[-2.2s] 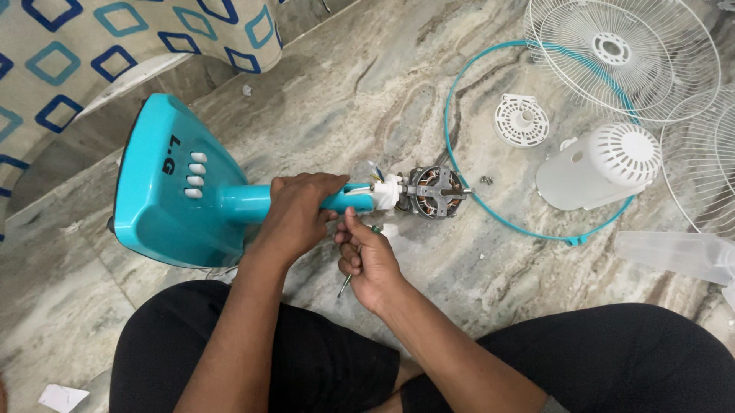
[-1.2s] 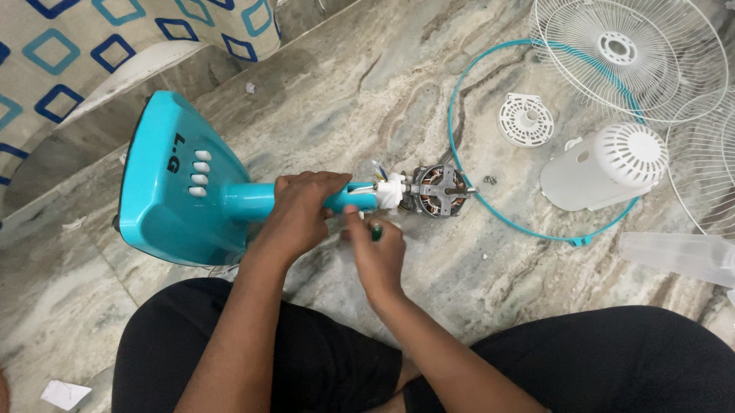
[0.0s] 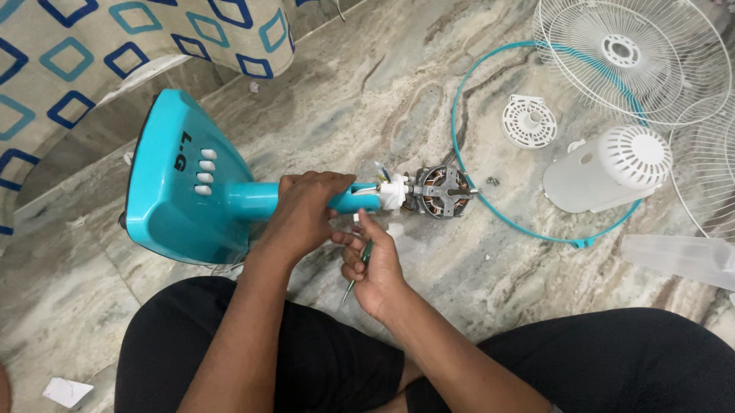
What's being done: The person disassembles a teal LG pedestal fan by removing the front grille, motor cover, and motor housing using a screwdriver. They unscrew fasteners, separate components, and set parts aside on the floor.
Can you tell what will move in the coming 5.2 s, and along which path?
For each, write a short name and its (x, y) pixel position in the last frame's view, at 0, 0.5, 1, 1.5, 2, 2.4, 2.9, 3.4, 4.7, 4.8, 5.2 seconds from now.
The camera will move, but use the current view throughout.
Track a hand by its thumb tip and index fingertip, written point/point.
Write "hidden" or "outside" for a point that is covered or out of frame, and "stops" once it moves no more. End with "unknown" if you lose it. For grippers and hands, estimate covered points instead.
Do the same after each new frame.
green screwdriver: (361, 263) (361, 270) (370, 257) (362, 269) (370, 264) (383, 261) (375, 249) stops
right hand: (366, 210)/(349, 226) (357, 215)/(346, 221) (384, 209)/(347, 228) (372, 213)/(359, 227) (380, 216)/(361, 228) (380, 217)/(371, 226) (359, 213)/(364, 223) (361, 216)/(363, 224) (348, 220)/(354, 225) (348, 221)/(358, 223) (361, 214)/(365, 222)

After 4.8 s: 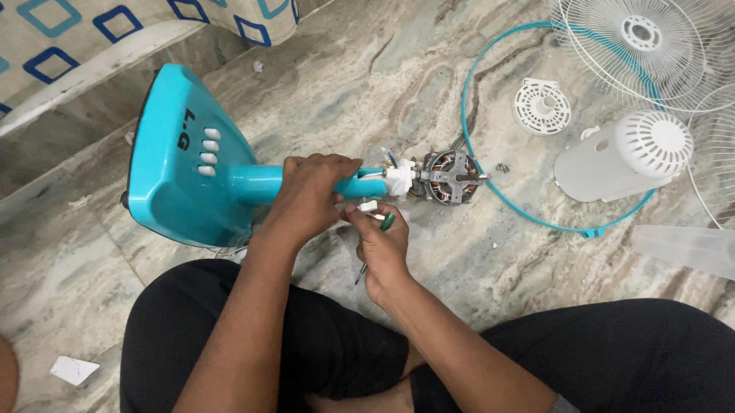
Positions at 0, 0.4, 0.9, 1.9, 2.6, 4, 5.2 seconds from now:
green screwdriver: (381, 232) (381, 232) (366, 265) (364, 260) (368, 243) (382, 230) (408, 233)
small white plastic knob: (367, 206) (365, 207) (363, 210) (364, 209) (365, 206) (371, 208) (388, 237)
left hand: (345, 208)/(361, 166) (339, 201)/(361, 167) (339, 203)/(361, 166) (338, 202)/(361, 165) (342, 210)/(360, 168) (341, 202)/(361, 165) (373, 205)/(383, 168)
right hand: (351, 205)/(361, 207) (364, 197)/(368, 206) (373, 197)/(368, 207) (366, 203)/(362, 211) (376, 196)/(359, 206) (354, 203)/(367, 205) (387, 254)/(392, 233)

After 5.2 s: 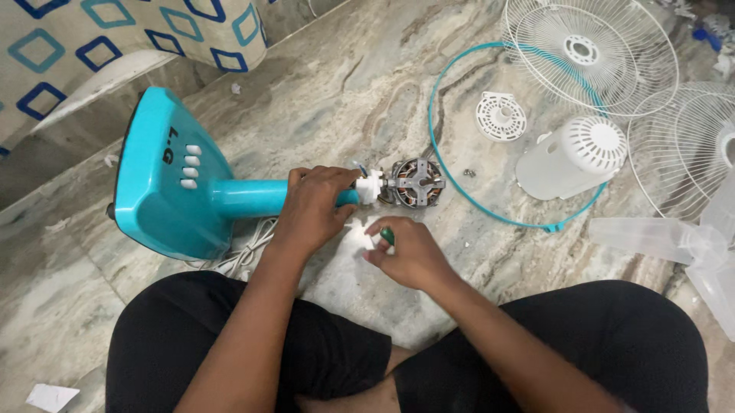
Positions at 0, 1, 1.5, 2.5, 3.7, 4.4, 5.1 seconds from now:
green screwdriver: (387, 236) (464, 201) (491, 159) (477, 149) (470, 142) (430, 183) (452, 162)
small white plastic knob: (367, 241) (450, 212) (460, 214) stops
left hand: (352, 212)/(360, 176) (355, 208)/(361, 174) (362, 210)/(358, 167) (424, 221)/(415, 130) (402, 222)/(397, 126) (330, 217)/(343, 136) (346, 207)/(351, 128)
right hand: (368, 257)/(372, 238) (452, 218)/(461, 213) (467, 148)/(466, 148) (460, 162)/(472, 143) (451, 149)/(456, 142) (413, 219)/(408, 161) (434, 210)/(427, 148)

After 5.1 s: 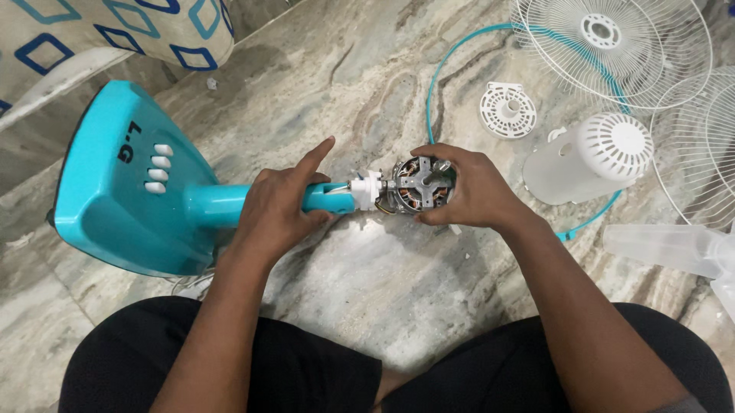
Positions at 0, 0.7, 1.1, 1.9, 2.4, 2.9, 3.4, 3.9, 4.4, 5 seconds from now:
teal fan body with motor: (214, 205) (221, 195) (221, 196) (220, 214) (223, 215) (227, 214) (245, 208) (319, 195) (368, 181) (394, 169)
green screwdriver: (442, 170) (454, 167) (449, 167) (440, 168) (441, 179) (435, 189) (433, 161) (443, 103) (434, 78) (513, 130)
left hand: (330, 220)/(331, 137) (333, 228)/(341, 150) (333, 226)/(341, 150) (347, 219)/(342, 149) (51, 149)/(13, 119) (103, 166)/(171, 162) (137, 178)/(198, 168) (278, 226)/(219, 166) (358, 228)/(274, 186) (355, 208)/(322, 208)
right hand: (424, 221)/(416, 155) (419, 207)/(416, 158) (416, 217)/(416, 159) (412, 213)/(422, 139) (407, 214)/(439, 156) (395, 204)/(437, 178) (402, 173)/(425, 145) (423, 112)/(450, 83) (413, 83)/(426, 77) (507, 109)/(499, 120)

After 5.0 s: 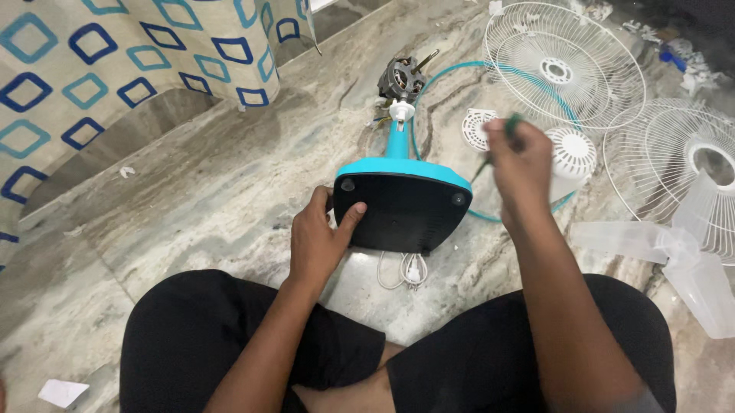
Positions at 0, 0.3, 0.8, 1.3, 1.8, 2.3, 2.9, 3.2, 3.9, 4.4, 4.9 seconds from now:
teal fan body with motor: (400, 172) (413, 170) (421, 173) (419, 172) (419, 172) (424, 172) (428, 175) (430, 173) (428, 175) (427, 176) (405, 166)
green screwdriver: (500, 140) (550, 186) (426, 259) (409, 248) (406, 246) (402, 247) (413, 242) (412, 234) (421, 249) (496, 242) (478, 210)
left hand: (366, 204)/(337, 206) (379, 206)/(353, 190) (385, 205)/(368, 178) (374, 192)/(373, 165) (377, 192)/(377, 168) (383, 195)/(383, 169) (389, 198)/(389, 172) (391, 197)/(388, 169) (395, 212)/(386, 172) (390, 211)/(381, 183) (379, 204)/(365, 181)
right hand: (494, 122)/(487, 132) (538, 174)/(542, 178) (414, 252)/(429, 256) (395, 240)/(412, 247) (391, 241)/(405, 243) (387, 241)/(401, 242) (406, 241)/(408, 236) (410, 244)/(405, 231) (418, 246)/(421, 267) (471, 218)/(498, 207) (451, 198)/(471, 179)

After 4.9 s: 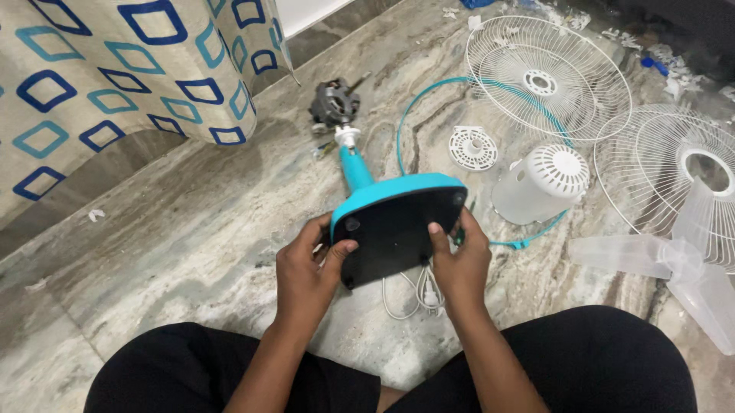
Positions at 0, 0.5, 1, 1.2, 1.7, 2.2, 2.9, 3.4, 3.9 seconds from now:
green screwdriver: (459, 235) (447, 239) (412, 258) (408, 265) (399, 264) stops
left hand: (355, 239)/(340, 216) (356, 229)/(337, 193) (364, 226)/(348, 196) (362, 225)/(344, 206) (356, 219)/(343, 208) stops
right hand: (431, 225)/(450, 204) (458, 259)/(460, 208) (412, 262)/(407, 240) (401, 266)/(396, 243) (388, 266)/(387, 241) (387, 268)/(391, 243) (386, 266)/(388, 243) (390, 268)/(390, 247) (380, 266)/(396, 249)

